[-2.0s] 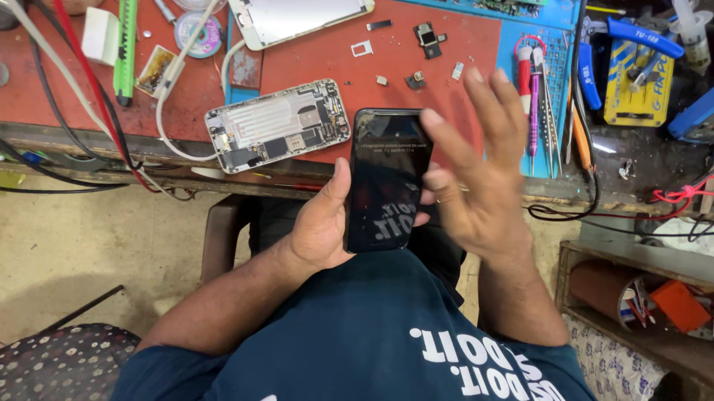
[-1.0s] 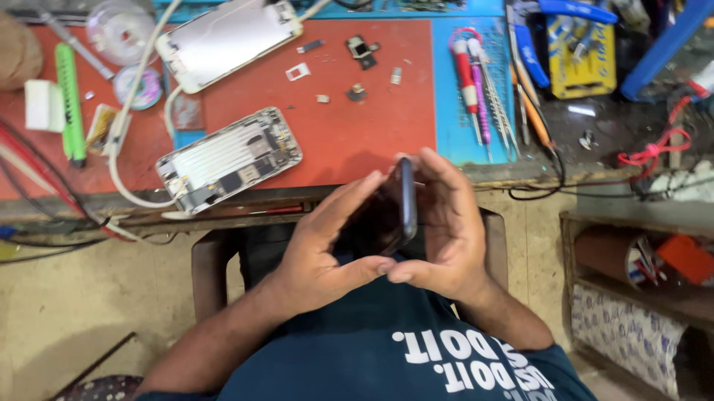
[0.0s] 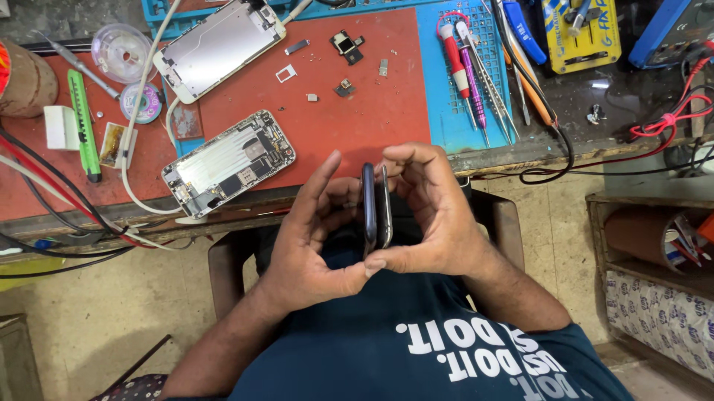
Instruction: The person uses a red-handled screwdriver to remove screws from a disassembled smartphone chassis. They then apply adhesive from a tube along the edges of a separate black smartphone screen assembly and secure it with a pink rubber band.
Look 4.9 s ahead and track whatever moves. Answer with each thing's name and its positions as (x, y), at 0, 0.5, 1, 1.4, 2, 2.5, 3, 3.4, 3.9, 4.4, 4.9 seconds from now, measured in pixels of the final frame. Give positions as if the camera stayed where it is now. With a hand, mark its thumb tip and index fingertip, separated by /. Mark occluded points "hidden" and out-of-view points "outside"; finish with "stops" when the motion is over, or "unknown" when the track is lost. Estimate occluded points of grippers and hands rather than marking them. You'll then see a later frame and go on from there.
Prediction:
black smartphone: (376, 212) (314, 194) (305, 173) (417, 261) (418, 237) (380, 247) (376, 250) (352, 232) (365, 212) (348, 228) (298, 212)
left hand: (372, 269)/(337, 157) (294, 205)/(322, 146) (291, 179)/(302, 123) (398, 299)/(417, 272) (399, 286)/(451, 304) (385, 297)/(390, 200) (379, 304)/(386, 214) (345, 276)/(362, 174) (368, 261)/(362, 157) (326, 283)/(341, 170) (269, 264)/(276, 153)
right hand: (373, 266)/(388, 154) (416, 215)/(396, 134) (410, 217)/(386, 158) (479, 227)/(395, 181) (444, 259)/(400, 199) (391, 303)/(396, 199) (389, 310)/(398, 214) (381, 322)/(412, 206) (377, 284)/(411, 176) (361, 289)/(416, 180) (378, 298)/(435, 184)

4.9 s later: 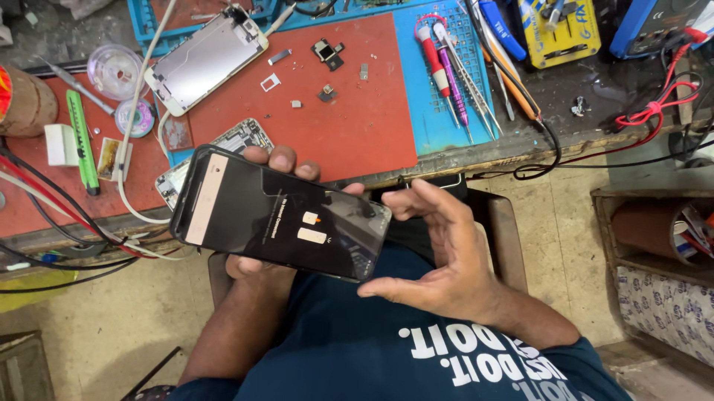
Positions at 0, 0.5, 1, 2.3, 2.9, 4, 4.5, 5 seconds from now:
black smartphone: (284, 216) (275, 227) (284, 227) (396, 196) (396, 193) (409, 71) (425, 73) (425, 73)
white and blue adhesive tube: (703, 18) (703, 18) (703, 18) (703, 18) (703, 18) (703, 18) (703, 18) outside
left hand: (257, 267)/(261, 161) (259, 284)/(238, 176) (278, 281)/(255, 173) (398, 248)/(392, 152) (397, 244)/(390, 145) (364, 253)/(364, 195) (364, 266)/(362, 224) (385, 269)/(366, 269)
right hand: (370, 297)/(417, 182) (372, 290)/(411, 179) (381, 295)/(413, 166) (405, 255)/(433, 150) (409, 257)/(436, 152) (443, 107)/(428, 2) (692, 3)/outside outside

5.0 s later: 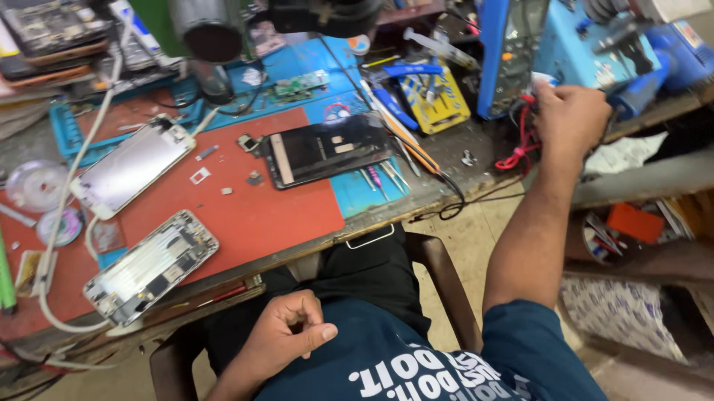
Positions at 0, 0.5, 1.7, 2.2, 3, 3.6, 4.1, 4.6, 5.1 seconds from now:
white and blue adhesive tube: (543, 82) hidden (339, 282) (326, 264) (306, 235) (312, 231) (328, 276) (318, 314) (291, 340)
left hand: (327, 330)/(309, 333) (330, 313)/(325, 307) (309, 270)/(312, 256) (324, 321)/(325, 300) (314, 242)/(309, 218) (319, 244)/(310, 219) (282, 290)/(283, 281) (272, 321)/(272, 321) (247, 351)/(246, 352)

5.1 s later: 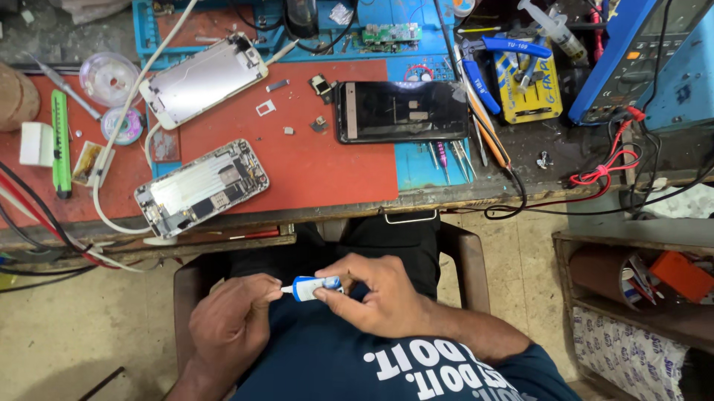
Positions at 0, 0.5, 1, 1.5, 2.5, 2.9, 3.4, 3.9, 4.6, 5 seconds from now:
black smartphone: (402, 111) (402, 111) (402, 111) (402, 111) (407, 96) (461, 130) (377, 117) (351, 171) (369, 141) (424, 122)
white and blue adhesive tube: (312, 287) (373, 232) (347, 223) (361, 227) (423, 54) (381, 66) (327, 81) (365, 91) (391, 84) (507, 86)
left hand: (270, 287)/(269, 288) (51, 350)/(74, 356) (229, 302)/(204, 278) (364, 255)/(350, 205) (354, 268)/(332, 268) (362, 279)/(345, 278) (346, 269)/(277, 196) (280, 248)/(227, 130) (281, 223)/(210, 123) (418, 252)/(410, 194)
right hand: (323, 297)/(322, 275) (386, 234)/(380, 216) (360, 224)/(347, 211) (374, 230)/(367, 209) (413, 144)/(398, 68) (505, 162)/(440, 77) (418, 149)/(364, 73) (371, 229)/(398, 92) (342, 202)/(409, 99) (444, 128)/(489, 77)

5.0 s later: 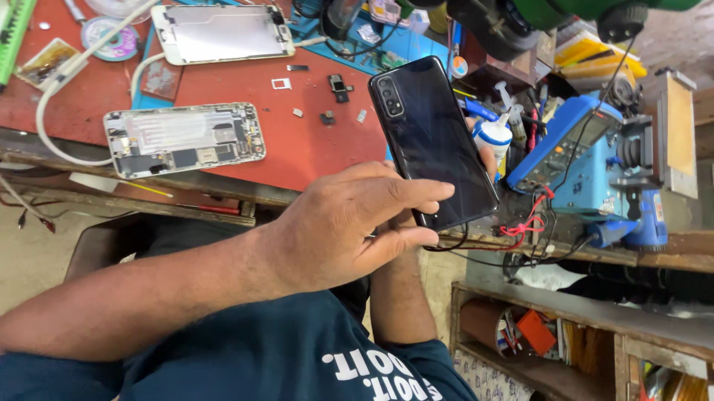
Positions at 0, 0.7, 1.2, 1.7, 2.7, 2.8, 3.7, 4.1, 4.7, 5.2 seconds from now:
black smartphone: (433, 143) (458, 173) (524, 233) (495, 235) (330, 231) (331, 227) (319, 234) stops
white and blue adhesive tube: (493, 137) (505, 187) (567, 240) (536, 239) (381, 195) (387, 195) (352, 191) (341, 183) stops
left hand: (428, 241)/(445, 188) (442, 248)/(468, 217) (363, 91)/(400, 65) (378, 99)/(403, 73) (318, 283)/(341, 196) (315, 279)/(339, 193) (303, 246)/(340, 190) (307, 249)/(343, 202) stops
right hand: (446, 153)/(474, 128) (461, 198)/(500, 183) (482, 237)/(553, 249) (440, 248)/(523, 245) (316, 282)/(359, 194) (314, 277)/(363, 190) (362, 195)/(368, 177) (346, 183)/(349, 167) stops

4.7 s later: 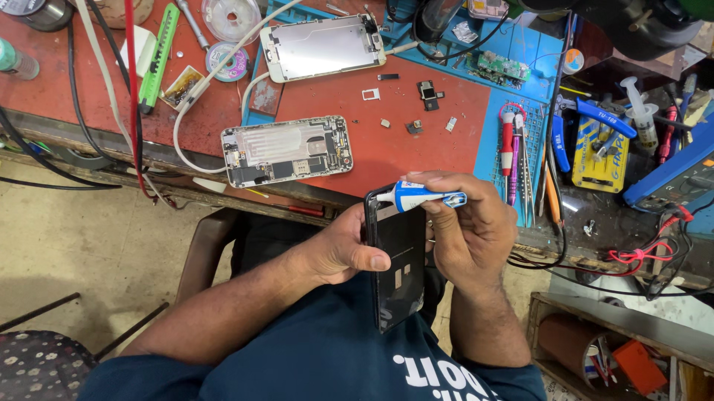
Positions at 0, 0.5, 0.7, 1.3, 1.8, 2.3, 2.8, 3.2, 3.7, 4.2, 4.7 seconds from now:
black smartphone: (396, 256) (395, 254) (395, 255) (394, 251) (396, 250) (398, 250) (395, 251) (395, 250) (396, 249) (395, 248) (396, 231)
white and blue adhesive tube: (423, 197) (423, 196) (427, 198) (424, 197) (435, 198) (445, 196) (457, 193) (460, 191) (462, 189) (463, 193) (519, 214)
left hand: (385, 261)/(424, 214) (384, 261)/(423, 216) (383, 260)/(421, 212) (382, 260)/(423, 210) (388, 260)/(426, 211) (387, 261)/(428, 206) (387, 264)/(423, 218) (383, 264)/(422, 218) (384, 263)/(423, 219) (383, 264)/(421, 217) (392, 274)/(416, 198)
right hand: (429, 198)/(433, 182) (430, 198)/(437, 185) (432, 199)/(439, 184) (431, 200)/(439, 186) (443, 200)/(450, 190) (451, 197)/(459, 186) (462, 196)/(470, 185) (467, 194)/(477, 183) (466, 192)/(478, 181) (469, 196)/(480, 186) (520, 226)/(540, 216)

